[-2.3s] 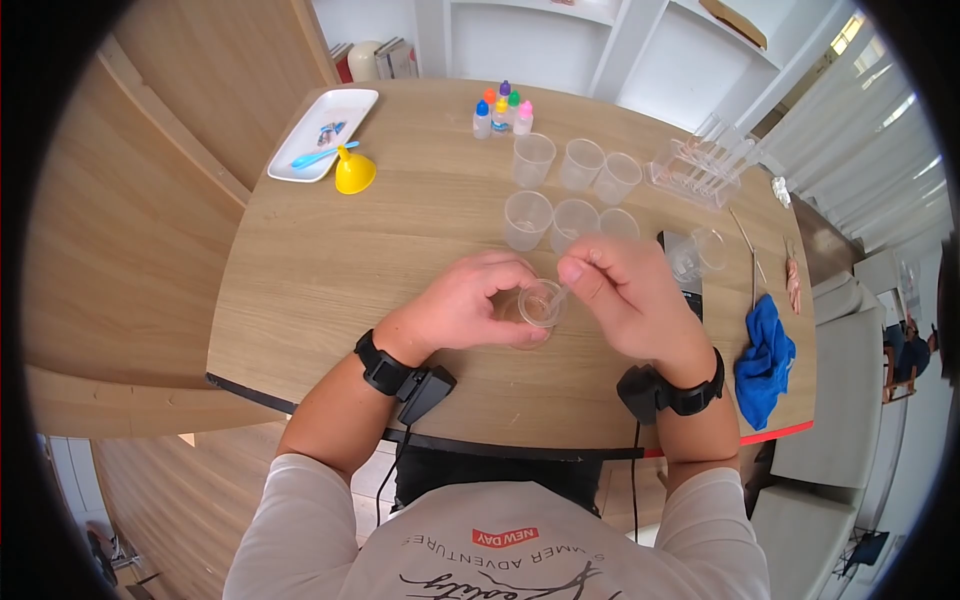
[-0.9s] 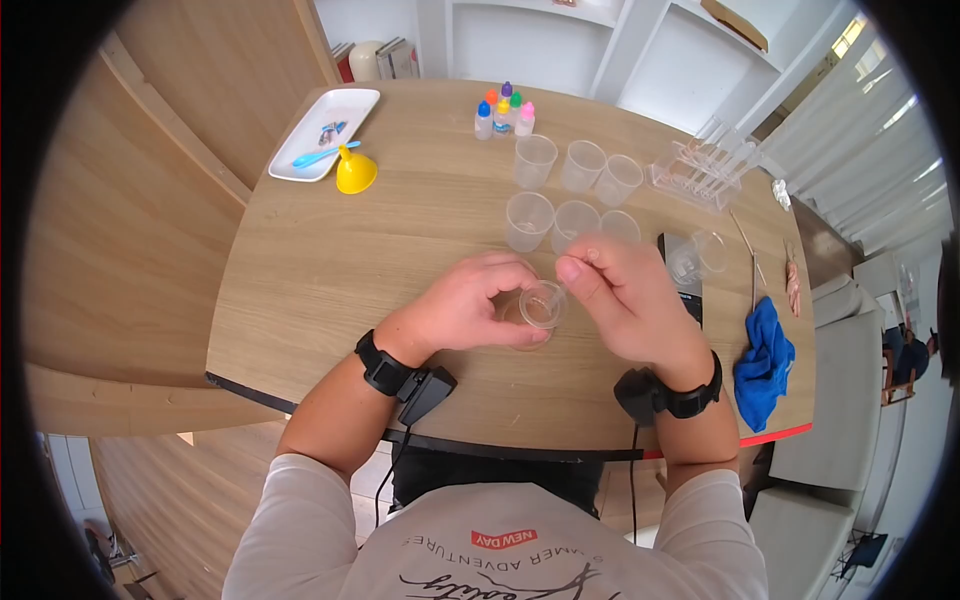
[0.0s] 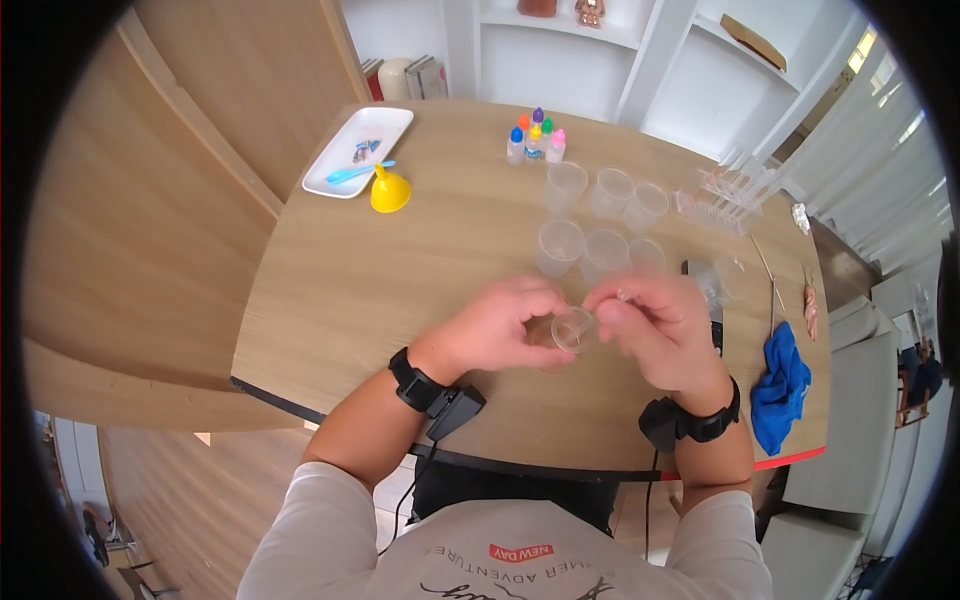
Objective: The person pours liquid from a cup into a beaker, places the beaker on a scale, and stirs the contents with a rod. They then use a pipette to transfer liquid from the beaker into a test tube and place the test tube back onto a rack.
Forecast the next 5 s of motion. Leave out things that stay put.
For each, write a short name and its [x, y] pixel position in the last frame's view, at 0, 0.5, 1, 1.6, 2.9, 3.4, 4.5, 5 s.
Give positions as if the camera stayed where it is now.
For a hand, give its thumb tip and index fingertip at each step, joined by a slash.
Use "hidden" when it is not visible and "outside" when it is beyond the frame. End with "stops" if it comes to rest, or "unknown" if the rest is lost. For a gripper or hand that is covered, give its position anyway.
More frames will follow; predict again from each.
right hand: [597, 308]/[595, 310] [604, 302]/[598, 312] [594, 329]/[580, 330] [601, 320]/[593, 327] [607, 304]/[601, 316] [596, 316]/[590, 330] [605, 300]/[597, 314] [602, 301]/[600, 319]

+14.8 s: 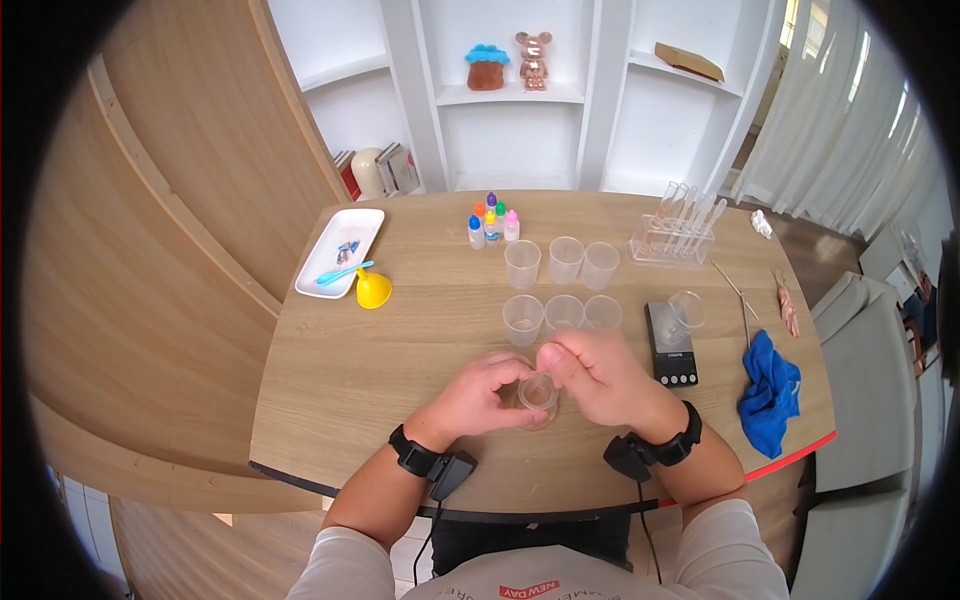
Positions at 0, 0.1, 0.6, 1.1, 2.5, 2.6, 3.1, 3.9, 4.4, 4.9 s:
right hand: [546, 351]/[549, 373] [539, 369]/[547, 382] [547, 349]/[552, 370] [549, 348]/[552, 373] [543, 360]/[552, 378] [550, 344]/[554, 369] [540, 365]/[548, 381] [548, 344]/[554, 368] [541, 361]/[555, 380] [545, 346]/[552, 367]

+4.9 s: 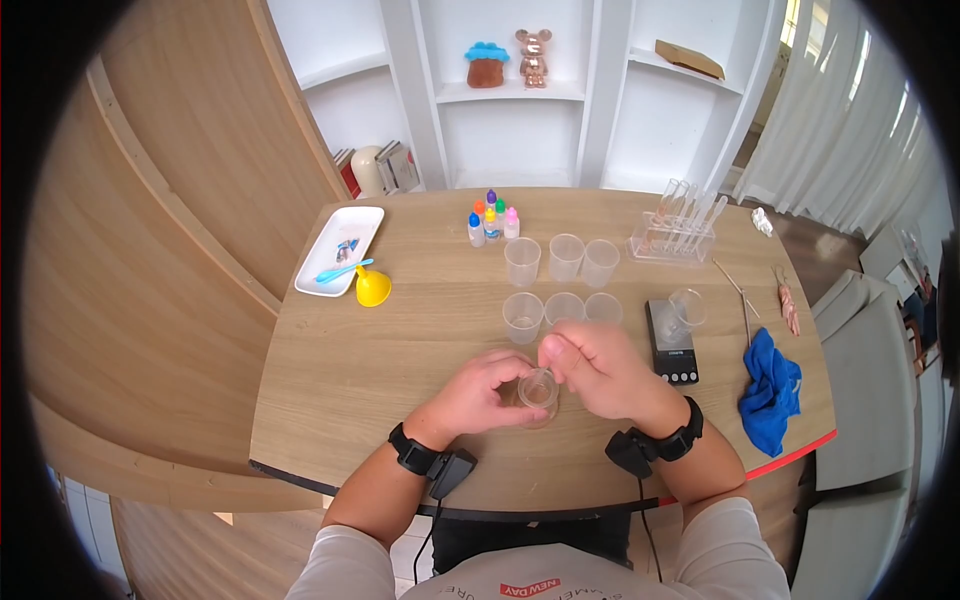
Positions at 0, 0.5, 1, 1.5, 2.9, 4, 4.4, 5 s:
right hand: [545, 344]/[552, 365] [549, 345]/[558, 366] [542, 360]/[552, 379] [546, 345]/[553, 367] [542, 363]/[552, 381] [548, 345]/[557, 365] [542, 352]/[552, 369] [548, 342]/[557, 364]

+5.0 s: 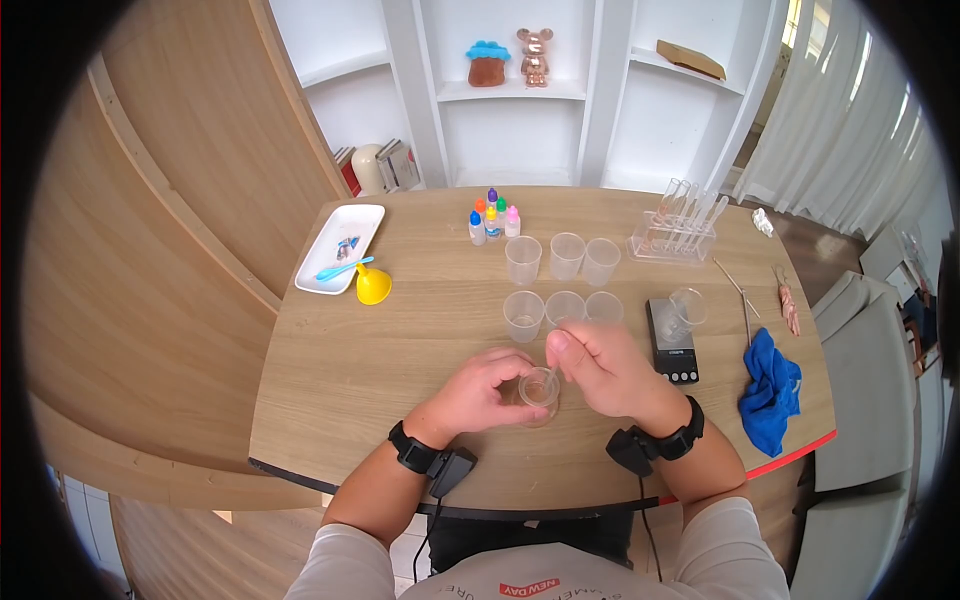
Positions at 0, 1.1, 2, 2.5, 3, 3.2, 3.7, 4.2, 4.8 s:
right hand: [550, 340]/[558, 363] [542, 348]/[552, 365] [547, 340]/[556, 361] [544, 360]/[551, 378] [547, 345]/[554, 365] [544, 358]/[553, 374] [546, 345]/[555, 363] [541, 357]/[547, 377] [550, 341]/[557, 359]

